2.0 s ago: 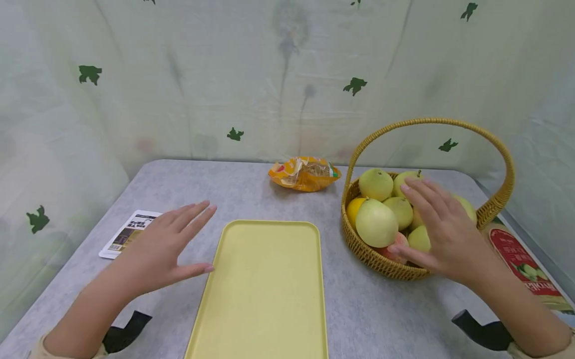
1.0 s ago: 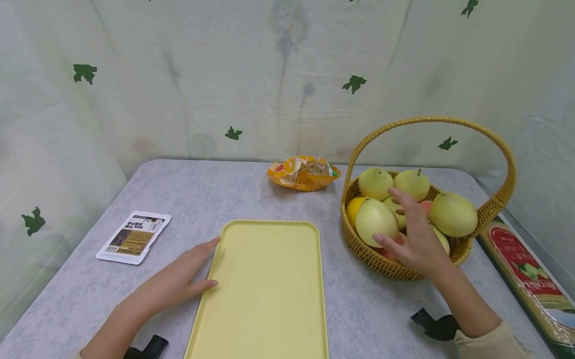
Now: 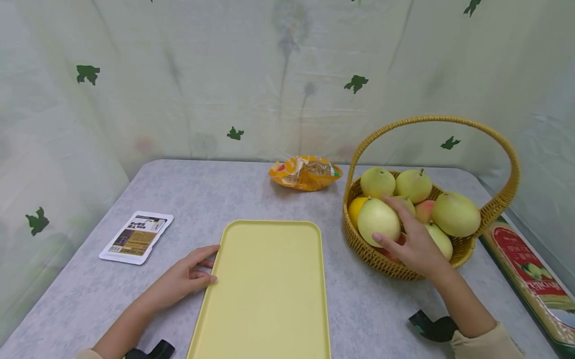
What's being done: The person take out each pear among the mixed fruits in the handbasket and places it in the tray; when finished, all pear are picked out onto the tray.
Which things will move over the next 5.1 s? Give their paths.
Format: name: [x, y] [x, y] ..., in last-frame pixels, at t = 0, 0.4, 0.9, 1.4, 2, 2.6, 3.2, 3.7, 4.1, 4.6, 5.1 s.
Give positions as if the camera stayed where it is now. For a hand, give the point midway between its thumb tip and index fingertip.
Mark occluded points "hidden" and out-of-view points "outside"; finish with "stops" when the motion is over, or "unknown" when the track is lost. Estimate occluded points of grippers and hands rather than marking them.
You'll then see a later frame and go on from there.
pale green pear: [378, 222] [381, 224] [374, 230] [303, 228] [272, 230] [262, 229] stops
right hand: [370, 216] [370, 217] [363, 225] [292, 222] [261, 224] [251, 225] [280, 215] [380, 203] [416, 198] [432, 199] [435, 199]

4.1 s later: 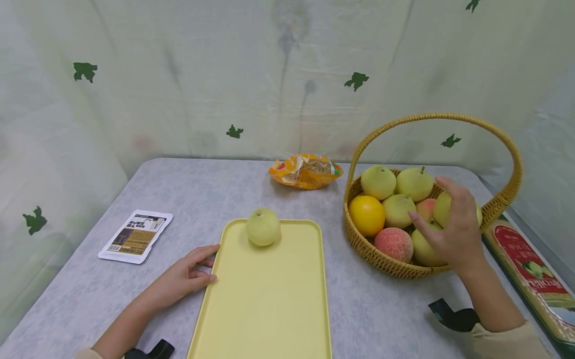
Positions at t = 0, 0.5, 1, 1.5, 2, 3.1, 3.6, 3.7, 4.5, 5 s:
pale green pear: [456, 212] [456, 212] [456, 212] [456, 210] [453, 211] [418, 212] [331, 229] [320, 230] [296, 227] [297, 227]
right hand: [418, 197] [434, 197] [436, 197] [435, 197] [439, 205] [406, 208] [320, 224] [308, 224] [285, 222] [303, 218]

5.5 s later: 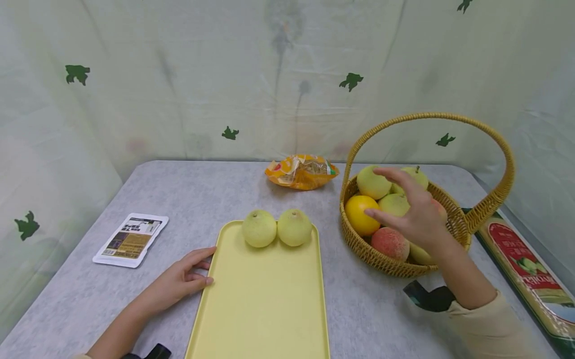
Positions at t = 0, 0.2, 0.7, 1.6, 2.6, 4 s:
pale green pear: [374, 182] [374, 182] [374, 182] [374, 182] [373, 182] [373, 195]
right hand: [363, 193] [373, 179] [375, 164] [370, 171] [360, 176] [360, 192]

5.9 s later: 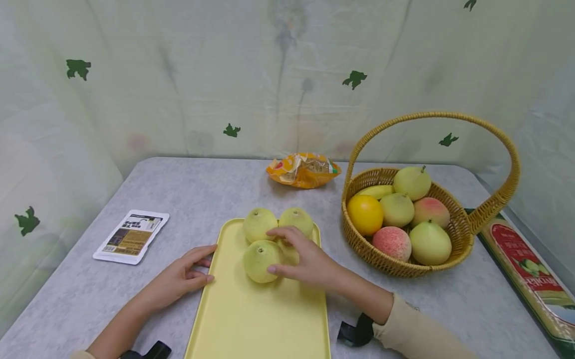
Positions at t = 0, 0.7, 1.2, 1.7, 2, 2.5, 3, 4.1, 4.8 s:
right hand: [259, 250] [355, 205] [403, 165] [407, 154] [405, 155] [401, 161] [400, 167] [402, 173] [399, 164]

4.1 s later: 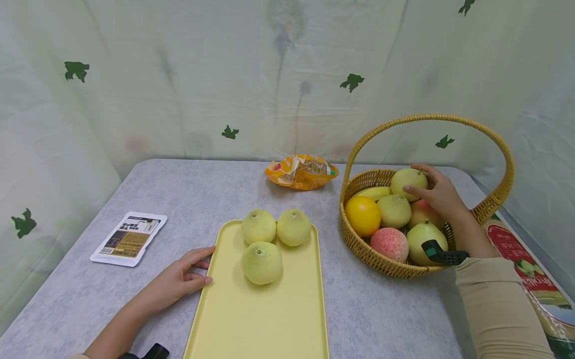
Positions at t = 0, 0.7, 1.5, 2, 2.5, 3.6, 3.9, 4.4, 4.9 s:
pale green pear with dark stem: [409, 184] [406, 175] [316, 255] [300, 264] stops
right hand: [400, 175] [396, 166] [305, 248] [286, 256] [286, 255] [415, 225] [414, 224] [413, 225] [412, 230]

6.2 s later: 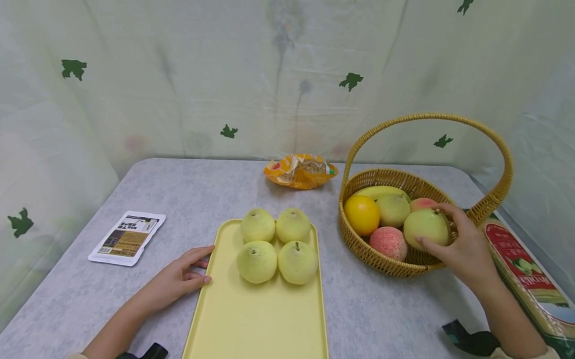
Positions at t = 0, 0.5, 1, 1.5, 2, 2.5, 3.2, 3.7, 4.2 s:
pale green pear: [427, 230] [378, 257] [293, 305] [271, 316] [256, 317] stops
right hand: [418, 223] [369, 255] [280, 305] [255, 316] [241, 317] [279, 278] [377, 210] [389, 198] [388, 198]

